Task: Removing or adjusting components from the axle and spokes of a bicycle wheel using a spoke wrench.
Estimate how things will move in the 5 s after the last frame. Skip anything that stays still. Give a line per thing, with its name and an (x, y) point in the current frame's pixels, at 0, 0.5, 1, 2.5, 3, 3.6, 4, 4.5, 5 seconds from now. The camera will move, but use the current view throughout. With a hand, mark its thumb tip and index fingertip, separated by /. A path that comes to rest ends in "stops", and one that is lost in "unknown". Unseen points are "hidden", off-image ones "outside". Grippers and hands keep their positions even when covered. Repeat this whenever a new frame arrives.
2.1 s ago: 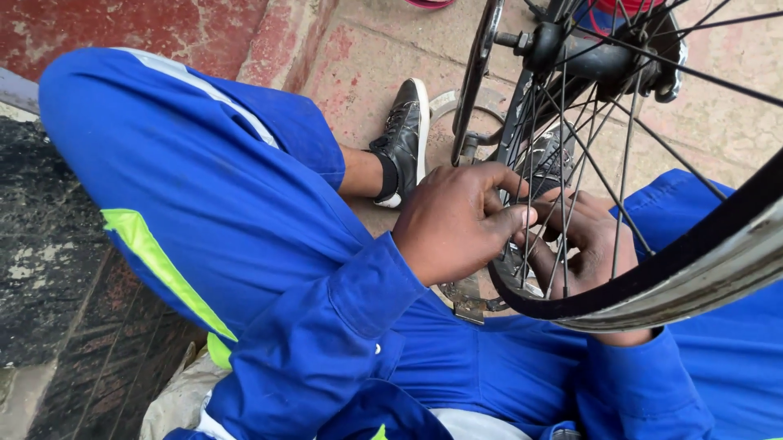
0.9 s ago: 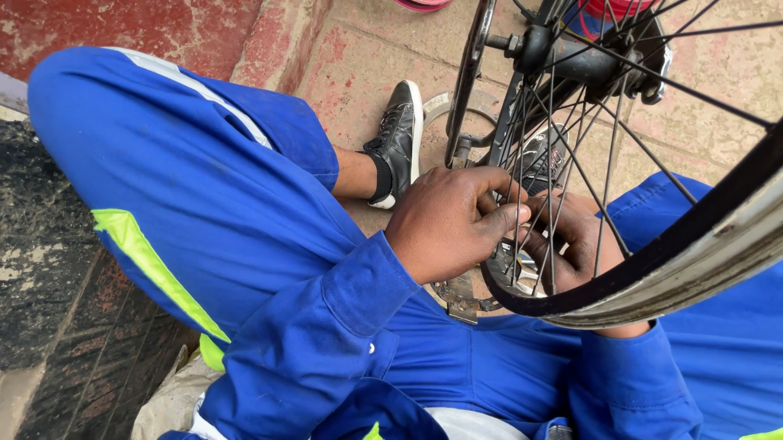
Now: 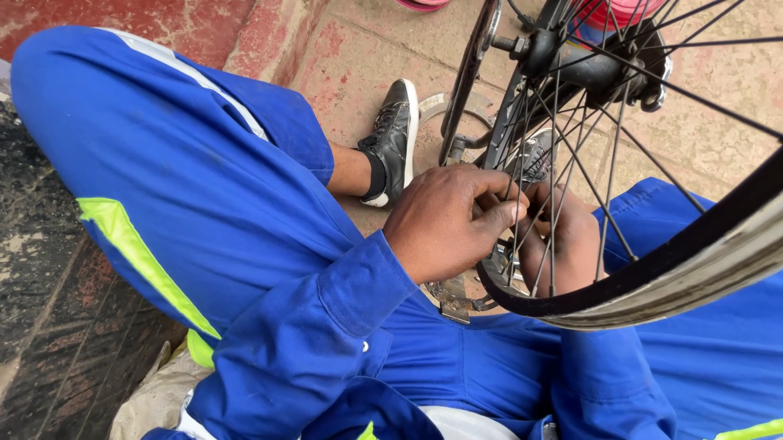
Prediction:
black spoked bicycle wheel: (606, 108) (607, 111) (624, 117) (616, 118) stops
round metal spoke wrench: (526, 218) (535, 211) (553, 210) stops
left hand: (511, 213)/(506, 217) (508, 213)/(505, 222) (506, 148)/(520, 171) (522, 168)/(515, 187) (522, 168)/(515, 190) (552, 201)/(594, 180) (488, 195)/(511, 190) (494, 197)/(504, 184) (510, 200)/(511, 194)
right hand: (519, 214)/(522, 213) (530, 204)/(555, 229) (554, 208)/(566, 221) (553, 213)/(565, 228) (550, 214)/(561, 229) (544, 214)/(556, 225) (542, 210)/(560, 225) (543, 213)/(558, 226) (549, 212)/(563, 222)

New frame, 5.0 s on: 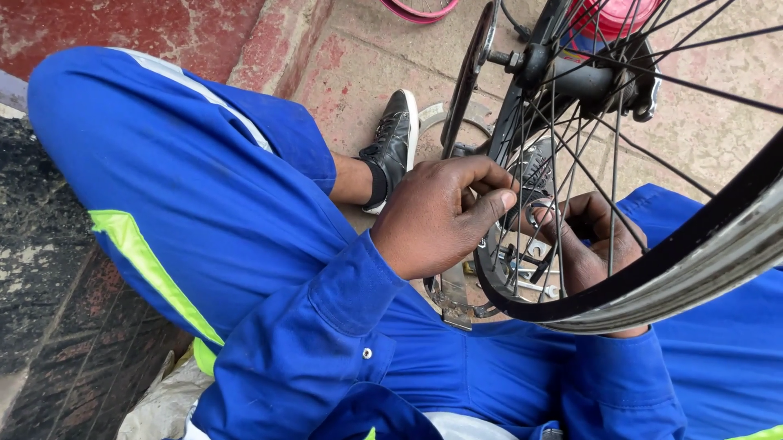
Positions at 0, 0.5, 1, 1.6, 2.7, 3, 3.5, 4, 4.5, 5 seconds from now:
round metal spoke wrench: (543, 213) (568, 207) (567, 204) (567, 205) (563, 207) (563, 206) (563, 208) (560, 210) (557, 212) (548, 212)
left hand: (504, 202)/(505, 195) (498, 190)/(494, 165) (493, 195)/(494, 163) (483, 173)/(498, 164) (491, 185)/(496, 185) (479, 177)/(497, 144) (486, 181)/(492, 162) (484, 180)/(496, 178) (496, 185)/(494, 178) (486, 199)/(504, 188)
right hand: (545, 213)/(559, 223) (571, 200)/(581, 215) (572, 201)/(584, 214) (576, 203)/(589, 211) (572, 206)/(586, 208) (572, 203)/(586, 210) (571, 206)/(588, 187) (569, 211)/(580, 185) (562, 211)/(576, 187) (562, 214)/(568, 190)

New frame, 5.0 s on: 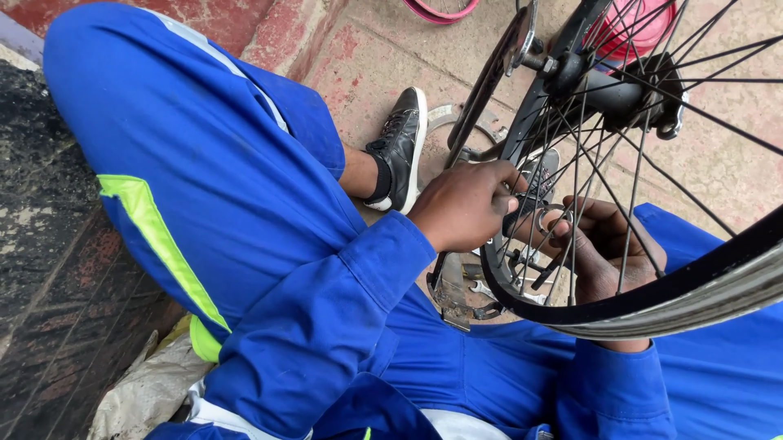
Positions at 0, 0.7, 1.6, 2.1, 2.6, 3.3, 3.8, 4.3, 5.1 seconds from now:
black spoked bicycle wheel: (621, 128) (615, 124) (612, 118) (606, 116) (606, 118) (605, 119) (606, 114) (610, 118) (615, 121)
round metal spoke wrench: (555, 221) (543, 224) (521, 231) (511, 238) (508, 242) (507, 250) (512, 242) (523, 238) (516, 242)
left hand: (498, 202)/(515, 193) (496, 194)/(502, 189) (517, 233)/(513, 197) (511, 226)/(511, 196) (510, 218)/(512, 196) (518, 212)/(513, 205) (503, 216)/(491, 221) (511, 225)/(527, 221) (510, 236)/(517, 225)
right hand: (569, 224)/(577, 202) (555, 229)/(566, 207) (538, 239)/(544, 212) (515, 249)/(525, 224) (515, 248)/(516, 222) (522, 260)/(533, 216) (523, 255)/(534, 224) (526, 246)/(530, 231) (504, 252)/(518, 235)

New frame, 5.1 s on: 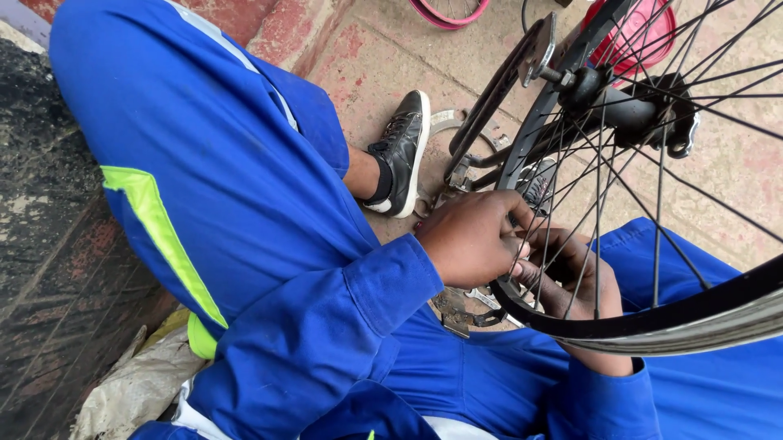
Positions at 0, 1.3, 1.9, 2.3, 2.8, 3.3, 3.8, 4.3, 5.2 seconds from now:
left hand: (517, 249)/(524, 238) (520, 220)/(525, 223) (520, 230)/(529, 235) (517, 231)/(528, 235) (525, 233)/(527, 238) (526, 231)/(524, 237) (526, 233)/(528, 233) (522, 228)/(504, 243) (522, 229)/(514, 249)
right hand: (509, 263)/(523, 247) (540, 238)/(550, 231) (522, 250)/(535, 233) (517, 249)/(533, 232) (524, 258)/(532, 237) (531, 255)/(532, 235) (531, 278)/(527, 244) (524, 276)/(530, 253) (515, 242)/(526, 245)

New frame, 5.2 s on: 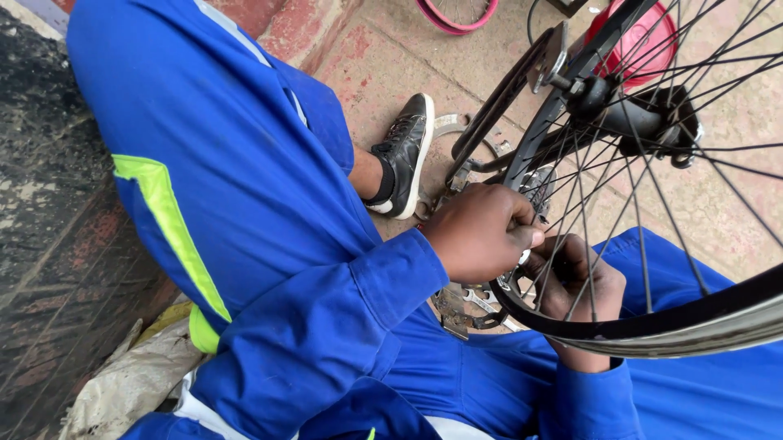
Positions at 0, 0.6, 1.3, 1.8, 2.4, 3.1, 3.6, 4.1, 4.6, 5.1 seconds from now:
black spoked bicycle wheel: (634, 147) (628, 150) (628, 156) (634, 150) (631, 158) (631, 154) (628, 153) (646, 166) (643, 167) (632, 171)
round metal spoke wrench: (522, 258) (522, 257) (518, 268) (521, 267) (519, 262) (536, 261) (548, 259) (607, 258) (604, 260) (606, 272)
left hand: (528, 234)/(519, 254) (527, 240)/(528, 240) (507, 269)/(520, 259) (514, 269)/(518, 256) (516, 254)/(527, 255) (521, 226)/(525, 223) (512, 226)/(515, 216) (566, 195)/(575, 211) (540, 197)/(527, 206) (524, 198)/(518, 203)
right hand: (519, 247)/(530, 251) (521, 257)/(524, 253) (521, 263)/(530, 252) (531, 265)/(536, 244) (526, 265)/(525, 273) (554, 264)/(545, 273) (542, 266)/(555, 267) (605, 257)/(598, 259) (600, 269)/(606, 237) (613, 261)/(608, 252)

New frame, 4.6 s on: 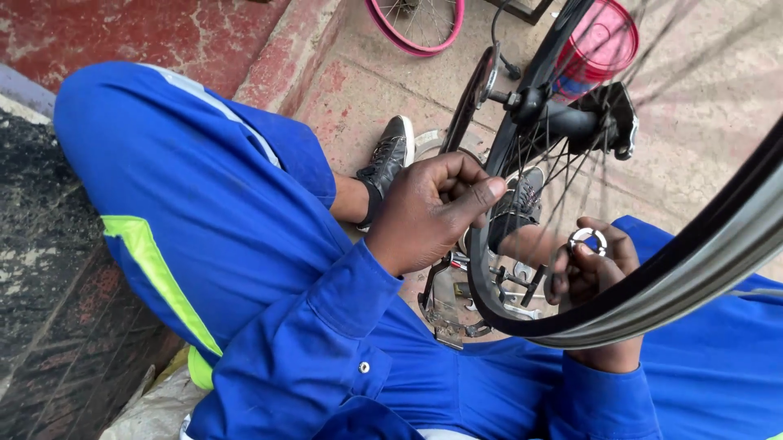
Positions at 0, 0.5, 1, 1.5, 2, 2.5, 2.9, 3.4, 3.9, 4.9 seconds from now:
black spoked bicycle wheel: (587, 149) (587, 154) (586, 160) (583, 160) (582, 158) (571, 185) (521, 203) (474, 180) (583, 193) (542, 156)
round metal spoke wrench: (587, 243) (591, 256) (585, 255) (579, 255) (573, 254) (581, 260) (588, 265) (589, 264) hidden hidden
left hand: (496, 192)/(488, 202) (487, 195)/(484, 200) (485, 198)/(484, 202) (483, 199)/(483, 203) (496, 218)/(489, 210) (488, 222)/(490, 217) (489, 237)/(495, 221) (493, 249)/(515, 228) (491, 228)/(494, 218) (532, 254)/(573, 210)
right hand: (585, 253)/(586, 220) (594, 243)/(591, 235) (574, 247)/(561, 243) (560, 252)/(563, 245) (563, 256)/(561, 242) (556, 263)/(567, 241) (565, 263)/(575, 247) (567, 262)/(575, 243) (565, 274)/(568, 248) (575, 253)/(575, 232)

